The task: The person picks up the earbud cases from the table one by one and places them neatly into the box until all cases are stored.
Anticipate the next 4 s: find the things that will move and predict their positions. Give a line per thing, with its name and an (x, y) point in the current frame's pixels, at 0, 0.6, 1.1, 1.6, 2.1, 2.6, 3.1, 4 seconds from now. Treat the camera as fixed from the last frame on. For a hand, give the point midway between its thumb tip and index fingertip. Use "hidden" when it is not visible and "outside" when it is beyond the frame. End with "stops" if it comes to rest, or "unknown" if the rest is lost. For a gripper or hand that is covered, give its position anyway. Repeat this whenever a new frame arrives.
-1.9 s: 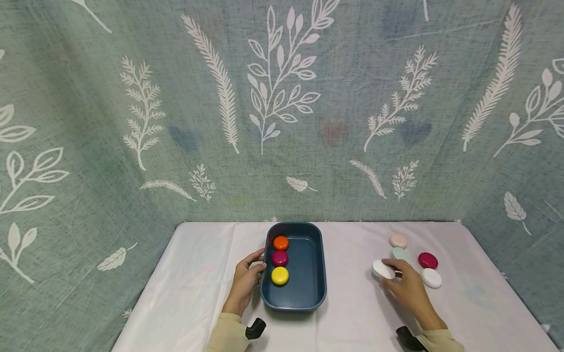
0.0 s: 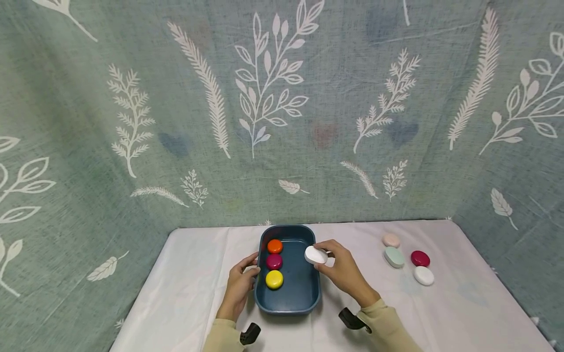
white oblong earbud case: (316, 255) (302, 259) (292, 263) (282, 272) (276, 281) (274, 294) (277, 299) (277, 299)
right hand: (308, 257) (293, 262) (282, 266) (273, 276) (268, 286) (267, 291) (280, 280) (354, 262)

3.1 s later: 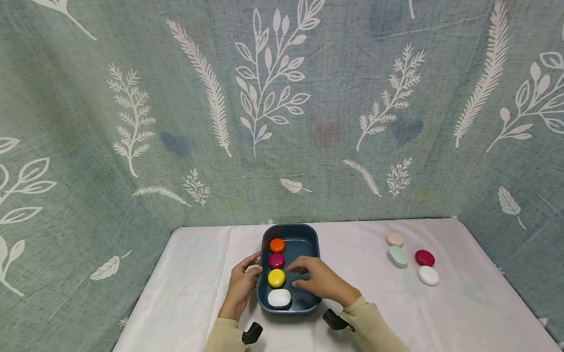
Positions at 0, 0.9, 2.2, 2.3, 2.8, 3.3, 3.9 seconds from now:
right hand: (282, 279) (357, 262) (400, 262) (401, 262) (394, 260) (390, 257) (382, 260)

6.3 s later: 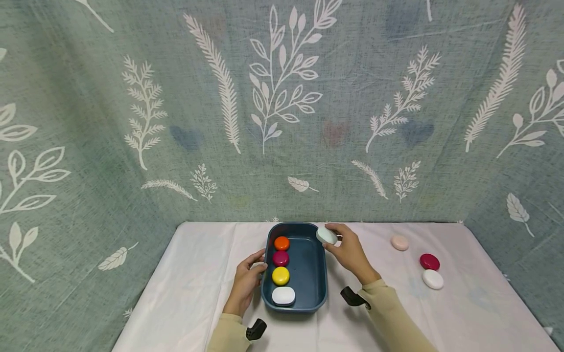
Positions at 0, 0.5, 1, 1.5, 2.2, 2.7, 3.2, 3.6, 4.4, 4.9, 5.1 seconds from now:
mint green oblong earbud case: (327, 236) (314, 232) (307, 233) (303, 232) (302, 233) (303, 244) stops
right hand: (319, 236) (307, 233) (298, 234) (295, 234) (293, 235) (294, 235) (315, 228) (340, 230) (372, 239) (386, 242) (391, 242)

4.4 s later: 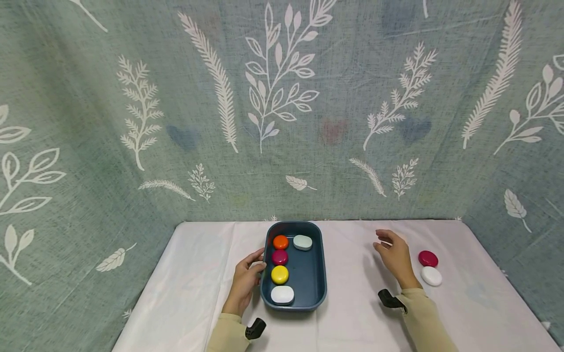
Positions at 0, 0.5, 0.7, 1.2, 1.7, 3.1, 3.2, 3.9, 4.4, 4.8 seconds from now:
pale pink round earbud case: (398, 240) (398, 240) (398, 240) (398, 240) (397, 238) (378, 240) (375, 239) (356, 236) (342, 235) (330, 235)
right hand: (371, 237) (385, 240) (389, 240) (395, 240) (393, 238) (371, 241) (368, 241) (350, 236) (335, 235) (323, 235)

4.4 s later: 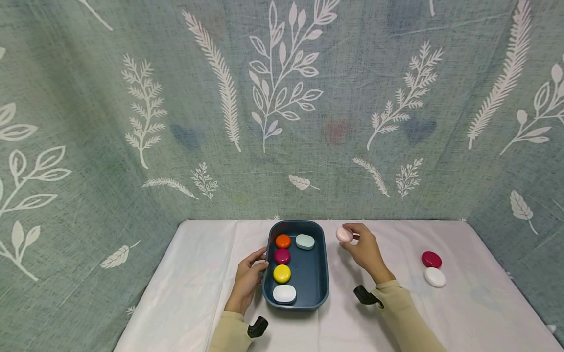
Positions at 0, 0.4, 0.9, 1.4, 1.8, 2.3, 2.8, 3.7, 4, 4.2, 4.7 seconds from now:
pale pink round earbud case: (345, 235) (333, 235) (321, 234) (312, 235) (306, 237) (300, 241) (299, 244) (299, 257) stops
right hand: (337, 235) (326, 235) (313, 235) (304, 236) (297, 239) (291, 243) (289, 246) (296, 246) (310, 243) (320, 244) (345, 250)

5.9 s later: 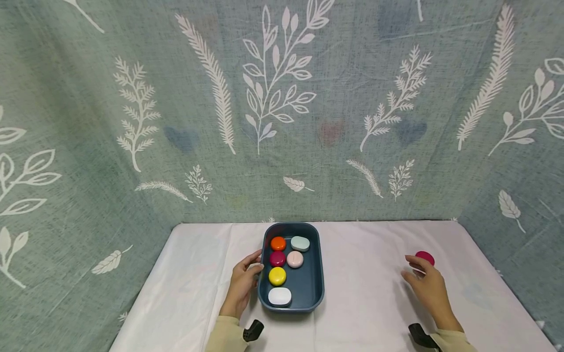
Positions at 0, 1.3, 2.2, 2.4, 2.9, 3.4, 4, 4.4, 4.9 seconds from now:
white round earbud case: hidden (427, 275) (412, 274) (403, 272) (385, 264) (369, 256) (348, 250) (334, 248) (321, 246)
right hand: (399, 266) (423, 277) (406, 275) (397, 273) (378, 267) (363, 259) (340, 252) (326, 249) (312, 248)

